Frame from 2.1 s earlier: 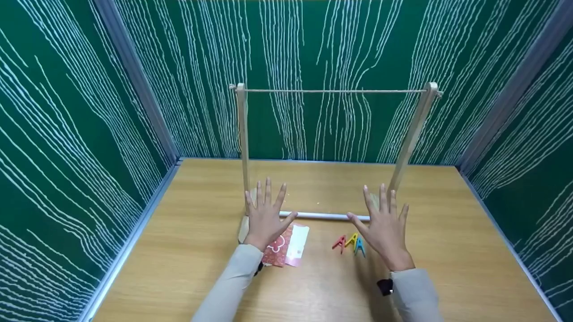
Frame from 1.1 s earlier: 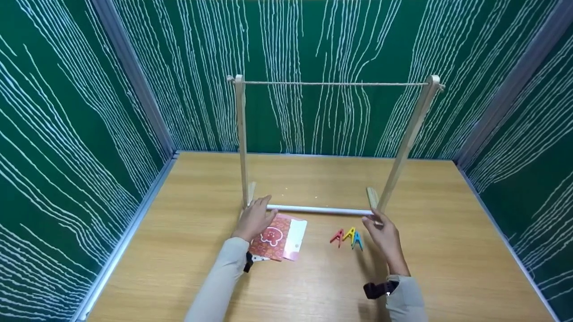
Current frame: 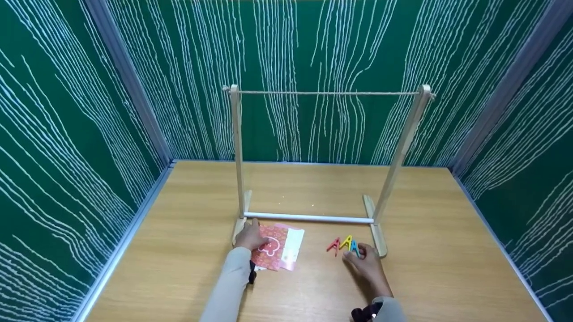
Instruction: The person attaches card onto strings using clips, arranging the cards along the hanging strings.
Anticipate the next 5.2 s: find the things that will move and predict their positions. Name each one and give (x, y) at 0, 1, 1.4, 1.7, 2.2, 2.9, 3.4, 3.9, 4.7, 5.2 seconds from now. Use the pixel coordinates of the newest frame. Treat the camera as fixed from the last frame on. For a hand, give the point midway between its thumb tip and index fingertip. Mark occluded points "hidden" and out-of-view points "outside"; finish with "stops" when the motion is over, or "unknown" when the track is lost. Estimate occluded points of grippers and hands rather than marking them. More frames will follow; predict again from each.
red bear card: (269, 247) (273, 246) (272, 246) (272, 246) (271, 247) (268, 240) (285, 227) (306, 199) (336, 161) (348, 137)
blue clothespin: (355, 247) (356, 247) (356, 247) (357, 248) (358, 246) (362, 236) (364, 223) (367, 195) (376, 148) (385, 127)
left hand: (276, 230) (275, 227) (274, 227) (274, 231) (274, 231) (275, 222) (291, 211) (306, 184) (334, 146) (342, 122)
right hand: (365, 246) (364, 248) (365, 248) (367, 250) (371, 247) (380, 233) (382, 215) (388, 186) (397, 141) (406, 120)

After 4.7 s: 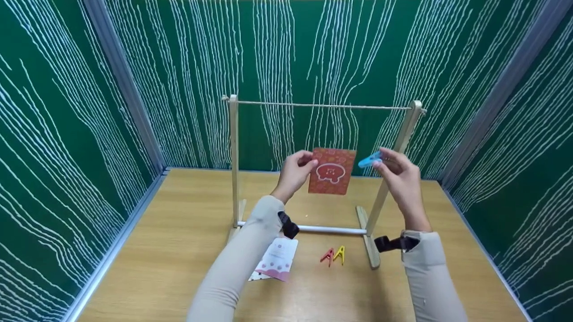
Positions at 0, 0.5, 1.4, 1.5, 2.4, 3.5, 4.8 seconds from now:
red bear card: (331, 172) (342, 149) (356, 136) (357, 136) (364, 136) (363, 138) (371, 138)
blue clothespin: (370, 160) (378, 140) (389, 112) (390, 108) (382, 106) (380, 111) (380, 105)
left hand: (328, 157) (337, 134) (352, 120) (353, 120) (361, 119) (361, 124) (322, 150)
right hand: (389, 154) (398, 134) (411, 103) (413, 99) (402, 95) (398, 100) (398, 156)

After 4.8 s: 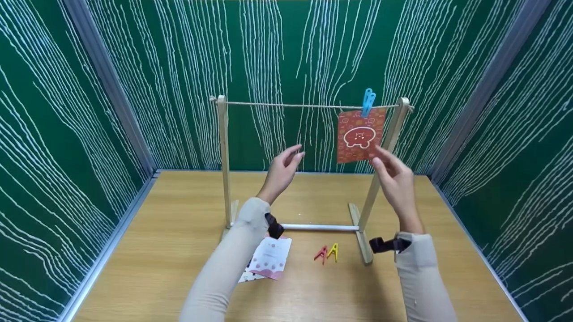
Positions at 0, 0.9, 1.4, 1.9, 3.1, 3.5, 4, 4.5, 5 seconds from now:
left hand: (313, 148) (282, 203) (269, 226) (271, 236) (277, 239) stops
right hand: (387, 152) (367, 203) (358, 229) (355, 243) (342, 250) stops

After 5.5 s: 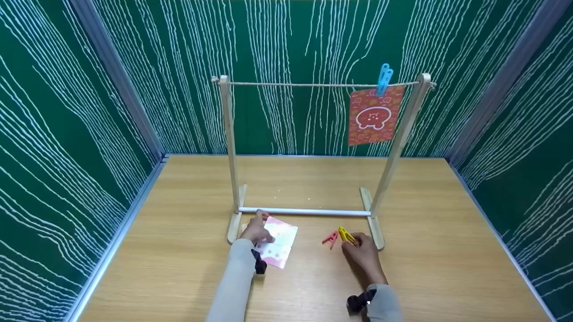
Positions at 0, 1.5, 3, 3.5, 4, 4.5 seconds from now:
pink and white card: (278, 242) (275, 238) (298, 198) (305, 177) (311, 158) (318, 137)
yellow clothespin: (346, 235) (344, 238) (347, 210) (347, 187) (342, 162) (345, 138)
left hand: (282, 227) (279, 223) (295, 186) (301, 167) (306, 148) (312, 127)
right hand: (358, 238) (365, 231) (363, 200) (364, 180) (361, 155) (365, 129)

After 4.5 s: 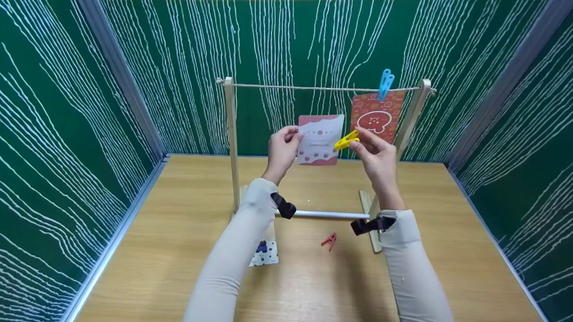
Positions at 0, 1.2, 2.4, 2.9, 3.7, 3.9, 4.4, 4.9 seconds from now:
pink and white card: (320, 140) (326, 118) (326, 120) (324, 123) (326, 128) (327, 125) (330, 119) (330, 119)
yellow clothespin: (346, 140) (352, 92) (341, 87) (338, 92) (336, 97) (336, 90) stops
left hand: (314, 130) (320, 106) (322, 107) (320, 109) (322, 115) (320, 114) (310, 118) (297, 130)
right hand: (365, 132) (373, 86) (359, 75) (353, 80) (350, 87) (353, 84) (357, 91) (362, 112)

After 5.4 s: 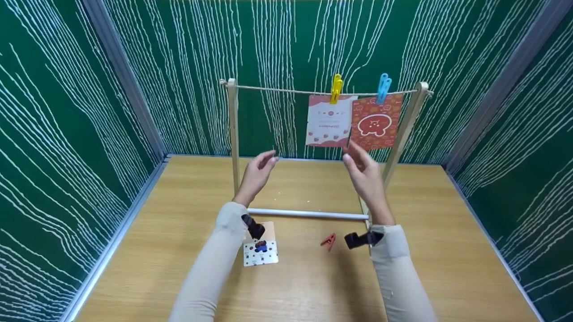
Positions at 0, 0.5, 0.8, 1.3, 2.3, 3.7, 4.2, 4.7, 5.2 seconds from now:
left hand: (286, 153) (280, 184) (273, 197) (266, 210) (263, 223) (266, 226) stops
right hand: (358, 147) (353, 182) (350, 197) (351, 219) (339, 238) stops

